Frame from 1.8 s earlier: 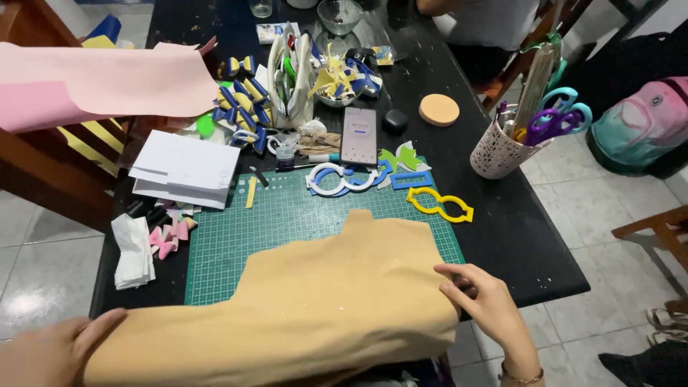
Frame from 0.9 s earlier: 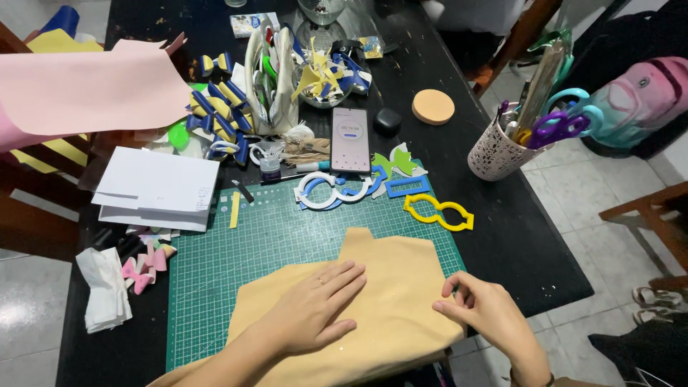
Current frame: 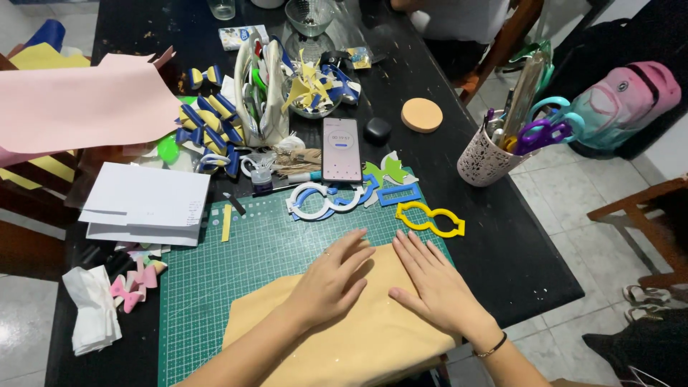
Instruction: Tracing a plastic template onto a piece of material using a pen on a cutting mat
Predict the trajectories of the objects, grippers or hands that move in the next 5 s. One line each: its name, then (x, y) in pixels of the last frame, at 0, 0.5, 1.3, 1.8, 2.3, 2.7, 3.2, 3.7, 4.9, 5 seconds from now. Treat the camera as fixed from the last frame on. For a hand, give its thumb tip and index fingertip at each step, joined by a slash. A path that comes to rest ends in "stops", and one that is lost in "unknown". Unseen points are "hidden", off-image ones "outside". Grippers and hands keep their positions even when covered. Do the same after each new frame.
white double-loop plastic template: (326, 200) (326, 200) (326, 200) (326, 200) (326, 200) (326, 200) (326, 200) (320, 205) (251, 267) (251, 267)
left hand: (366, 280)/(375, 250) (363, 277)/(351, 248) (360, 276)/(359, 277) (360, 281)/(359, 274) (361, 283)/(360, 275) (361, 284)/(359, 274) (359, 294)/(360, 275) (359, 295)/(360, 275) (354, 297)/(367, 276) (353, 295)/(367, 275)
right hand: (389, 292)/(395, 240) (390, 296)/(395, 243) (386, 256)/(384, 220) (342, 184)/(357, 171) (357, 180)/(371, 168) (351, 188)/(359, 178) (367, 208)/(371, 206) (341, 219)/(345, 212) (393, 173)/(394, 165) (397, 175)/(401, 161)

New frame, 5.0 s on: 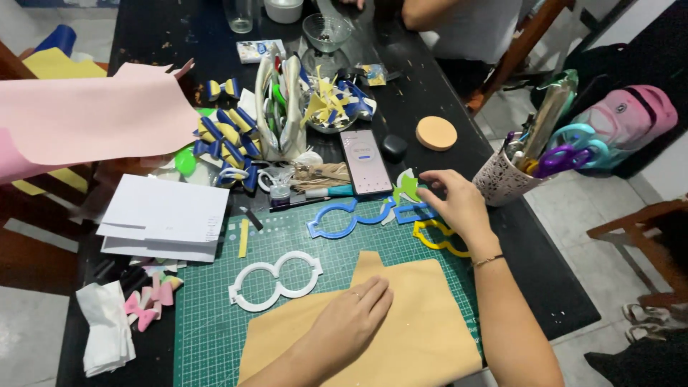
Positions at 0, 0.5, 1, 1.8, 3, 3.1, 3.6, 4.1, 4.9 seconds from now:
green bow-tail cutout: (405, 190) (404, 188) (420, 181) (471, 224) stops
small white bow template: hidden hidden hidden (409, 186) (392, 218) (376, 234) (339, 247) stops
left hand: (376, 310)/(390, 290) (373, 308)/(387, 291) (378, 313)/(387, 296) (380, 309)/(389, 295) (377, 307)/(385, 292) (377, 308)/(385, 292) (376, 307)/(377, 306) (375, 306)/(386, 289) (389, 298)/(391, 287)
right hand: (418, 190)/(421, 176) (402, 198)/(408, 178) (430, 176)/(429, 166) (473, 218)/(476, 202) (390, 223)/(385, 200) (376, 235)/(373, 220) (340, 247)/(340, 232) (421, 188)/(418, 167) (411, 203)/(406, 176)

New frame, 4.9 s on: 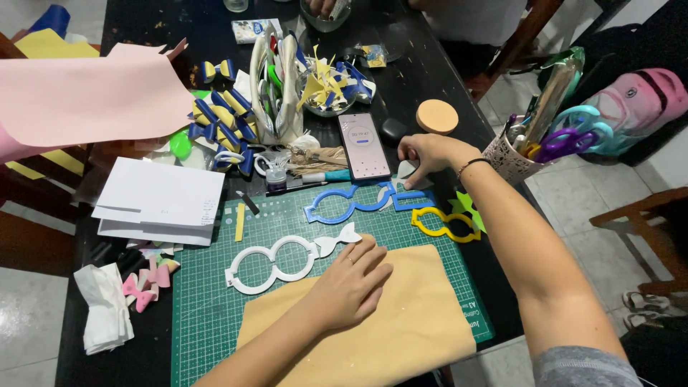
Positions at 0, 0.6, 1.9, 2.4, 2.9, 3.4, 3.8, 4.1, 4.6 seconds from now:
small white bow template: (338, 240) (338, 240) (338, 240) (328, 233) (338, 223) (366, 262) (366, 260) (365, 258) (421, 267)
gray four-petal template: (402, 184) (405, 177) (409, 188) (416, 201) stops
left hand: (382, 285)/(384, 274) (366, 258)/(365, 259) (368, 286)/(367, 263) (369, 288)/(367, 264) (377, 287)/(375, 254) (377, 296)/(352, 232) (377, 289)/(363, 255) (371, 285)/(367, 253) (371, 284)/(370, 260)
right hand: (409, 189)/(404, 162) (406, 168)/(410, 165) (429, 190)/(419, 178) (340, 231)/(334, 214) (342, 226)/(344, 213) (378, 275)/(371, 258) (373, 271)/(368, 259) (370, 273)/(366, 258) (426, 260)/(427, 250)

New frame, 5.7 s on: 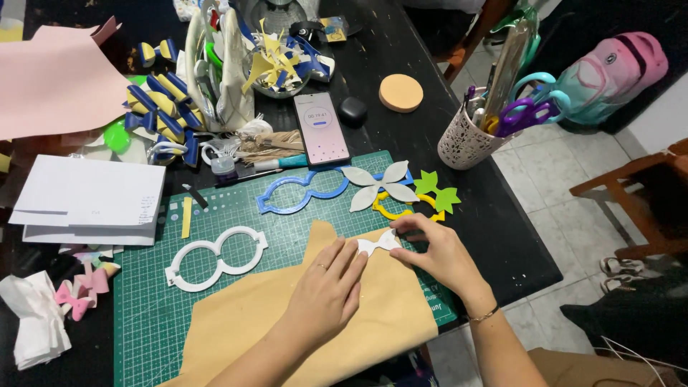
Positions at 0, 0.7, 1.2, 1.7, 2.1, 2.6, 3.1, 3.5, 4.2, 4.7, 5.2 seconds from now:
small white bow template: (377, 244) (373, 243) (373, 242) (371, 242) (369, 242) (370, 240) (370, 242) (373, 243) (369, 244) (364, 242) (371, 242)
black pen: (247, 177) (247, 177) (247, 177) (247, 177) (247, 177) (247, 177) (247, 177) (247, 177) (247, 177) (236, 179) (290, 172)
left hand: (359, 284)/(365, 253) (365, 290)/(368, 258) (368, 290)/(370, 258) (368, 291)/(369, 259) (367, 290)/(367, 258) (379, 286)/(372, 247) (379, 279)/(374, 244) (378, 281)/(374, 244) (386, 286)/(374, 260) stops
right hand: (390, 253)/(393, 226) (394, 253)/(389, 238) (401, 250)/(387, 241) (399, 250)/(385, 241) (395, 250)/(383, 241) (387, 252)/(378, 241) (386, 253)/(380, 244) (435, 222)/(430, 209) (273, 185)/(272, 180) (250, 169)/(251, 171) (285, 181)/(282, 175)

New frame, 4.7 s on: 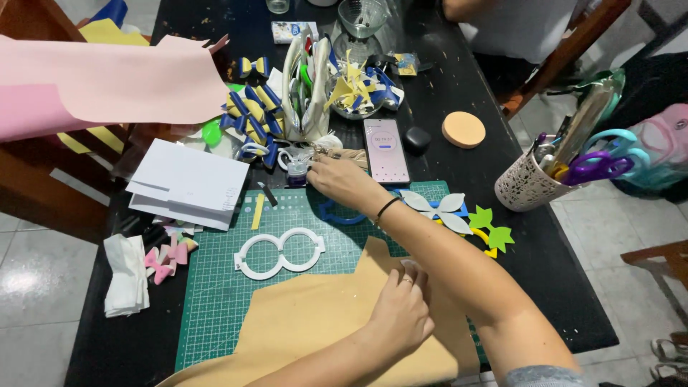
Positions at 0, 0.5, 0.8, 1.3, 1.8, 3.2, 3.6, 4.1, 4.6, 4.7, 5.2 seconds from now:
black pen: (305, 186) (370, 187) (458, 221) (457, 246) (455, 250) (439, 238) (464, 247) (462, 250) (470, 245) (471, 245) (479, 245)
left hand: (433, 313)/(421, 277) (430, 312)/(422, 276) (427, 315)/(421, 269) (424, 315)/(425, 270) (425, 315)/(425, 270) (428, 317)/(420, 274) (428, 312)/(428, 269) (428, 307)/(432, 268) (427, 305)/(432, 264) (429, 301)/(434, 261) (422, 332)/(428, 291)
right hand: (319, 178)/(320, 181) (364, 193)/(361, 188) (439, 234)/(444, 227) (436, 253)/(445, 252) (435, 256)/(443, 253) (417, 247)/(423, 243) (444, 252)/(452, 249) (440, 257)/(448, 254) (447, 249)/(456, 249) (447, 248)/(456, 249) (456, 249)/(465, 249)

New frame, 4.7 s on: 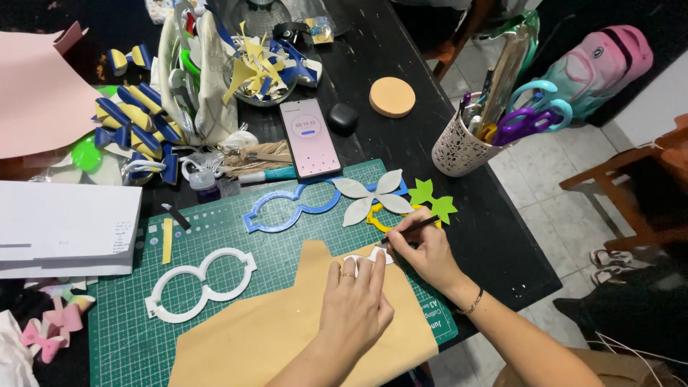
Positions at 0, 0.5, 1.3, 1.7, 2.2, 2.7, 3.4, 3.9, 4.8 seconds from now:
black pen: (413, 228) (420, 226) (425, 230) (422, 233) (421, 231) (431, 227) (423, 255) (428, 256) (415, 294)
left hand: (382, 291)/(380, 249) (381, 323)/(380, 280) (383, 292)/(384, 247) (381, 293)/(385, 248) (382, 295)/(385, 251) (382, 297)/(385, 255) (381, 299)/(385, 255) (383, 297)/(386, 257) (370, 258)/(380, 255)
right hand: (391, 233)/(400, 231) (400, 232)/(409, 230) (403, 232)/(414, 234) (400, 236)/(410, 235) (400, 232)/(412, 232) (407, 230)/(416, 230) (402, 252)/(408, 252) (408, 254)/(418, 257) (402, 259)/(396, 260)

